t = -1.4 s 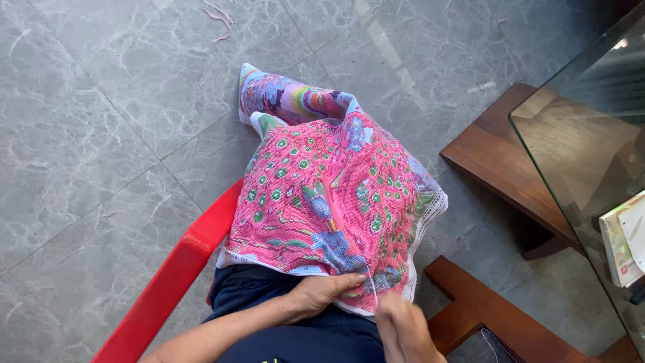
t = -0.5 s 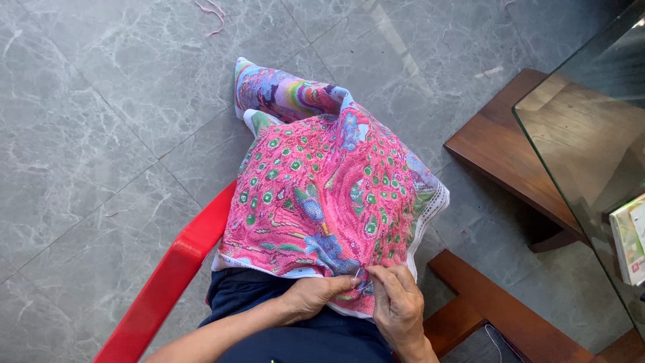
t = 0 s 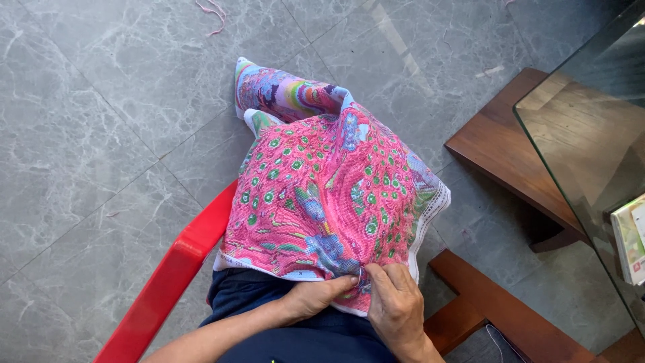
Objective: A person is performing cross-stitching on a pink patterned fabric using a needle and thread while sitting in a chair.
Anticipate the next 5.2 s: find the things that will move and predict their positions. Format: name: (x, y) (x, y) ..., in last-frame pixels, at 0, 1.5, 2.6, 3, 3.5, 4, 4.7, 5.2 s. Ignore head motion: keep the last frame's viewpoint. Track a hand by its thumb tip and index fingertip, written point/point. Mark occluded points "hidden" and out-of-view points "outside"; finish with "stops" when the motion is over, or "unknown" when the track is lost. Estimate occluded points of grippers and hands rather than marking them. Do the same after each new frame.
needle with pink thread: (363, 269) (361, 266) (371, 247) (399, 260) (364, 270) stops
right hand: (375, 272)/(369, 264) (370, 270)/(366, 264) (371, 254)/(366, 263) (408, 264)/(399, 259) (373, 278)/(369, 265) (373, 276)/(367, 267) (371, 272)/(365, 265) (367, 271)/(365, 267)

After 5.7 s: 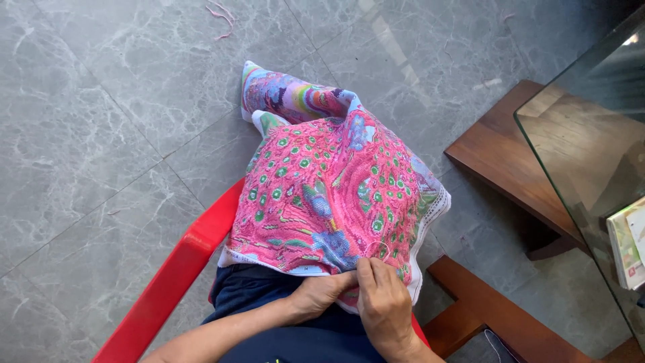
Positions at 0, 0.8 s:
needle with pink thread: (359, 260) (374, 293)
right hand: (368, 270)/(363, 258) (380, 305)/(374, 303)

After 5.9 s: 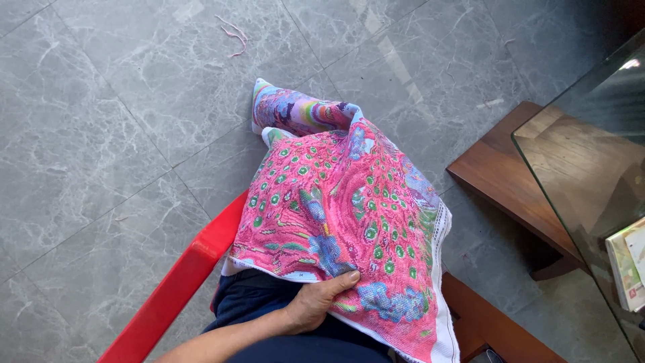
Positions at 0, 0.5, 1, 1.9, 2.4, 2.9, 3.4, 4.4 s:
needle with pink thread: hidden hidden hidden (387, 275) (406, 267) (363, 274) stops
left hand: (356, 273)/(361, 265) (357, 279)/(363, 270) (357, 285)/(364, 277) (355, 283)/(363, 281) (353, 281)/(358, 278) (354, 275)/(362, 278) (354, 277)/(362, 274) (353, 278)/(358, 280)

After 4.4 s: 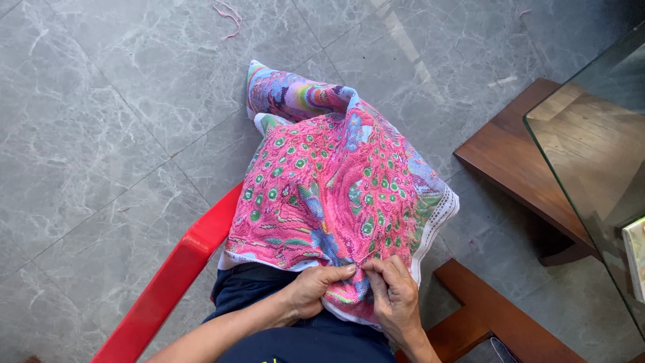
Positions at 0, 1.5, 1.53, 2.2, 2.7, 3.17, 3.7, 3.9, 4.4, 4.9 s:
needle with pink thread: (361, 266) (362, 268) (362, 267) (369, 270) (359, 270) (349, 265) (356, 330) (362, 325) (366, 276) (383, 341)
left hand: (353, 269)/(358, 272) (356, 272)/(361, 274) (357, 272)/(361, 274) (357, 274)/(363, 275) (361, 277)/(370, 269) (364, 276)/(358, 266) (359, 284)/(364, 281) stops
right hand: (368, 269)/(363, 266) (365, 272)/(365, 267) (366, 271)/(365, 268) (373, 272)/(371, 274) (363, 274)/(363, 263) (355, 271)/(353, 269) (366, 348)/outside (373, 324)/(367, 334) (371, 283)/(369, 273) (373, 358)/outside

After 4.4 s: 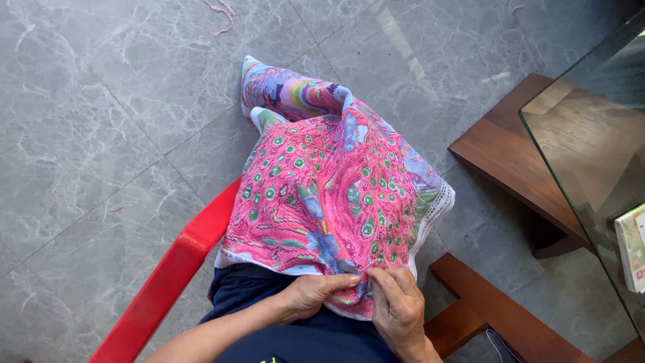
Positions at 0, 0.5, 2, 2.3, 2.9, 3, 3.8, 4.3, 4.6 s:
needle with pink thread: (366, 272) (383, 336) (365, 269) (364, 267) (362, 265) (362, 265) (369, 261) (351, 265) (349, 288)
right hand: (370, 279)/(369, 269) (374, 353)/outside (372, 276)/(370, 263) (372, 274)/(369, 263) (370, 269)/(366, 265) (369, 269)/(365, 265) (369, 274)/(373, 259) (352, 266)/(355, 264) (352, 298)/(354, 295)

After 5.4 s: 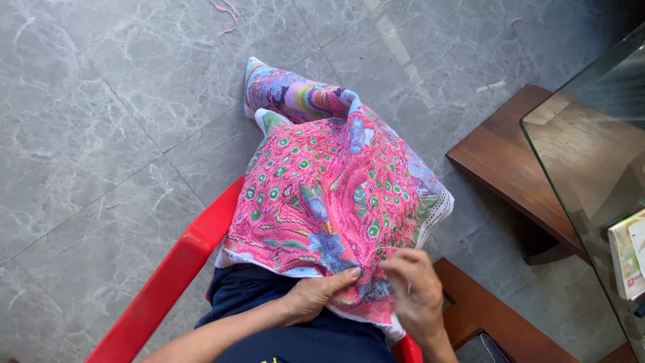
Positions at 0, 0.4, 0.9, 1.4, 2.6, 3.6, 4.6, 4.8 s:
needle with pink thread: (382, 265) (366, 269) (363, 268) (365, 269) (363, 266) (365, 267) (356, 263) (352, 271)
right hand: (389, 270)/(384, 264) (374, 277)/(371, 265) (374, 275)/(368, 266) (372, 274)/(371, 269) (375, 270)/(368, 267) (368, 274)/(368, 264) (368, 271)/(360, 261) (358, 272)/(357, 270)

